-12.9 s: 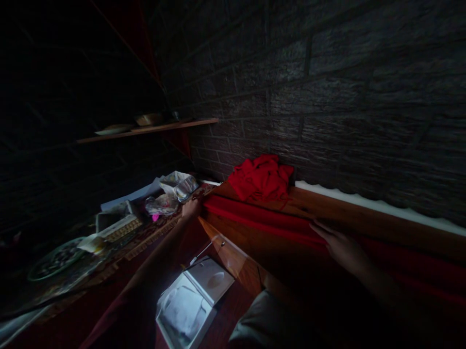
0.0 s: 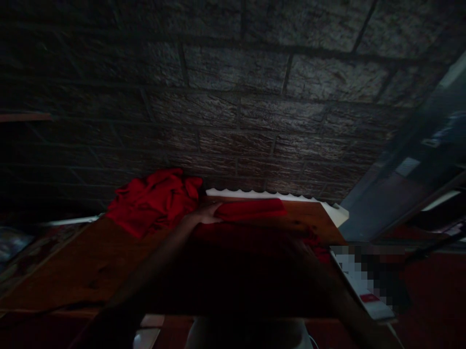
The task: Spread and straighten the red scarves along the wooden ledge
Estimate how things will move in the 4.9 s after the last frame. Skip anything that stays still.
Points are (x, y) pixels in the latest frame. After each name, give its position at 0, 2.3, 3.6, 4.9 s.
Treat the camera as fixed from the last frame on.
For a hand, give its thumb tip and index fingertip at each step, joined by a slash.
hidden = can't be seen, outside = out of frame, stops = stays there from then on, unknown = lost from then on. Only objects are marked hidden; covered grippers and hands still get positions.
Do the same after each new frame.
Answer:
long red scarf: (251, 218) (211, 265) (284, 223) (248, 252)
left hand: (221, 221)/(225, 204) (181, 192)/(185, 171) (273, 229)/(275, 230) (253, 209)/(225, 168)
right hand: (301, 262)/(283, 244) (312, 186)/(311, 180) (298, 237)/(294, 233) unknown

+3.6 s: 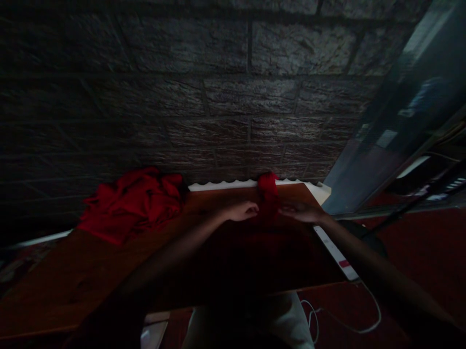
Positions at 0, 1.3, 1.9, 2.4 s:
long red scarf: (267, 208) (218, 245) (161, 200) (182, 114)
left hand: (258, 216)/(260, 216) (215, 201)/(185, 161) outside/(25, 97) outside

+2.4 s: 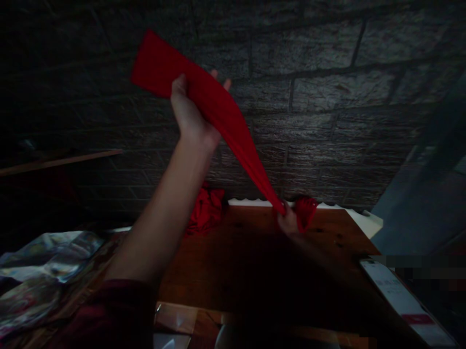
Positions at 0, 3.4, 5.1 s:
long red scarf: (244, 145) (277, 226) (272, 225)
left hand: (182, 83)/(201, 69) (258, 253)/(260, 245) (240, 219)/(243, 218)

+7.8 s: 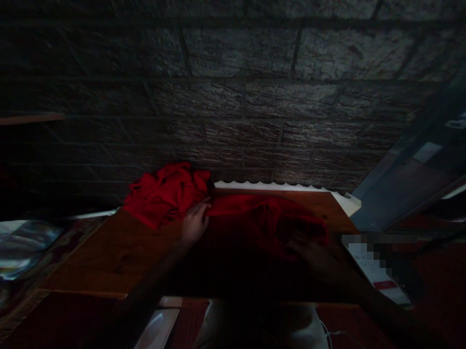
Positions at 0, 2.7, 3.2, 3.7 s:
long red scarf: (262, 219) (245, 230) stops
crumpled red scarf: (167, 193) (167, 193) (155, 190) (170, 157)
left hand: (205, 215)/(211, 206) (136, 224)/(133, 222) (109, 158)/(107, 163) (117, 42)/(138, 56)

